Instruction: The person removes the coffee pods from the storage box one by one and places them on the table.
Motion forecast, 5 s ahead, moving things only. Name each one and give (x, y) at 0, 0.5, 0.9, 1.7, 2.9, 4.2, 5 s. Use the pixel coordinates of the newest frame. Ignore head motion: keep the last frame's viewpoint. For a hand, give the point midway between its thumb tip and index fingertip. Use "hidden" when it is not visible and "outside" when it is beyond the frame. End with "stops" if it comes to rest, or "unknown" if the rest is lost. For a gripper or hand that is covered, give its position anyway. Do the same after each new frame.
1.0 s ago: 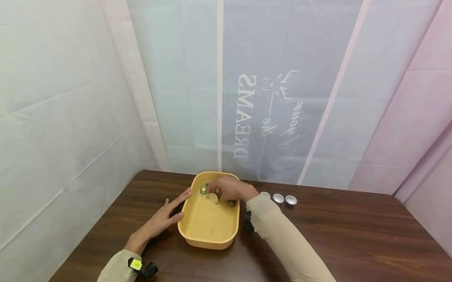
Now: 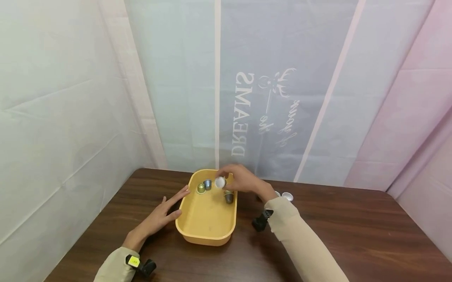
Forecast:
gold coffee pod with silver lid: (220, 182) (242, 179) (260, 180) (294, 186) (300, 200) hidden (302, 199)
right hand: (222, 185) (243, 182) (261, 183) (297, 188) (303, 202) (288, 186) (245, 185)

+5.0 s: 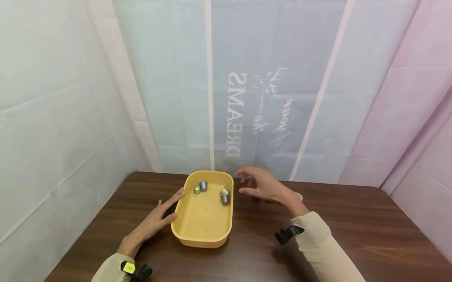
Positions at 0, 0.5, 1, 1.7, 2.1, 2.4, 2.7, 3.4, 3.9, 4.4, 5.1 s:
dark gray coffee pod: (225, 201) (225, 201) (225, 200) (221, 202) (218, 205) (216, 204) (213, 204) (210, 204) (209, 205) (212, 196) (223, 185)
right hand: (240, 185) (227, 193) (223, 198) (219, 199) (215, 203) (213, 204) (211, 205) (212, 206) (213, 208) (213, 201) (226, 189)

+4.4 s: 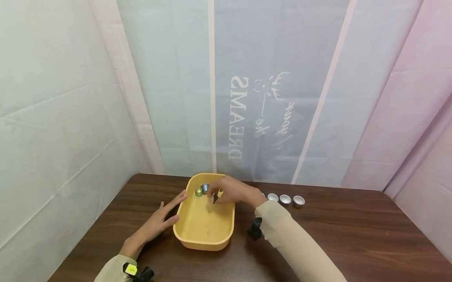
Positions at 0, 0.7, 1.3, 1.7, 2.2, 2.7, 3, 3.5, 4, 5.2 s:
dark gray coffee pod: (214, 198) (225, 187) (242, 187) (252, 191) (261, 200) (262, 209) stops
right hand: (215, 203) (228, 191) (246, 191) (256, 195) (265, 206) (266, 215) (265, 218) (265, 219) (265, 219) (267, 207)

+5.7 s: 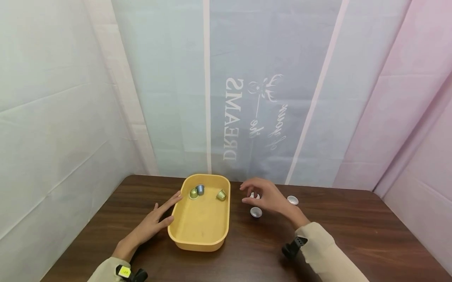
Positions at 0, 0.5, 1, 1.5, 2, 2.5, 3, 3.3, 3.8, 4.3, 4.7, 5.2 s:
light green coffee pod: (221, 195) (221, 195) (221, 195) (221, 194) (220, 195) (219, 196) (214, 200) (212, 201) (211, 202) (210, 202) (209, 192) (216, 187)
right hand: (245, 197) (233, 193) (221, 194) (218, 195) (217, 194) (216, 195) (212, 201) (212, 202) (214, 204) (215, 204) (213, 196) (218, 190)

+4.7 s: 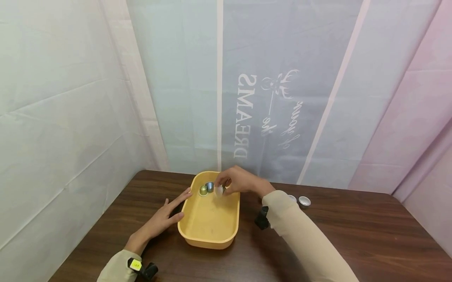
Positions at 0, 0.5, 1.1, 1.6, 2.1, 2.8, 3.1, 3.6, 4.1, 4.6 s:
light green coffee pod: (219, 190) (226, 185) (239, 186) (257, 187) (273, 195) (287, 207) (286, 211) (283, 215) stops
right hand: (223, 194) (228, 189) (242, 189) (260, 190) (277, 199) (291, 211) (290, 216) (287, 221) stops

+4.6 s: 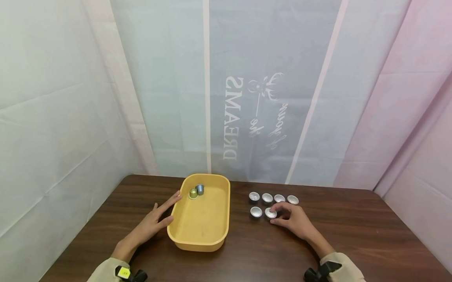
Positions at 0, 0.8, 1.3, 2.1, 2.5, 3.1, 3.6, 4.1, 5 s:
right hand: (275, 219) (276, 218) (281, 210) (261, 197) (245, 188) (222, 187) (207, 191) (202, 191) (203, 192)

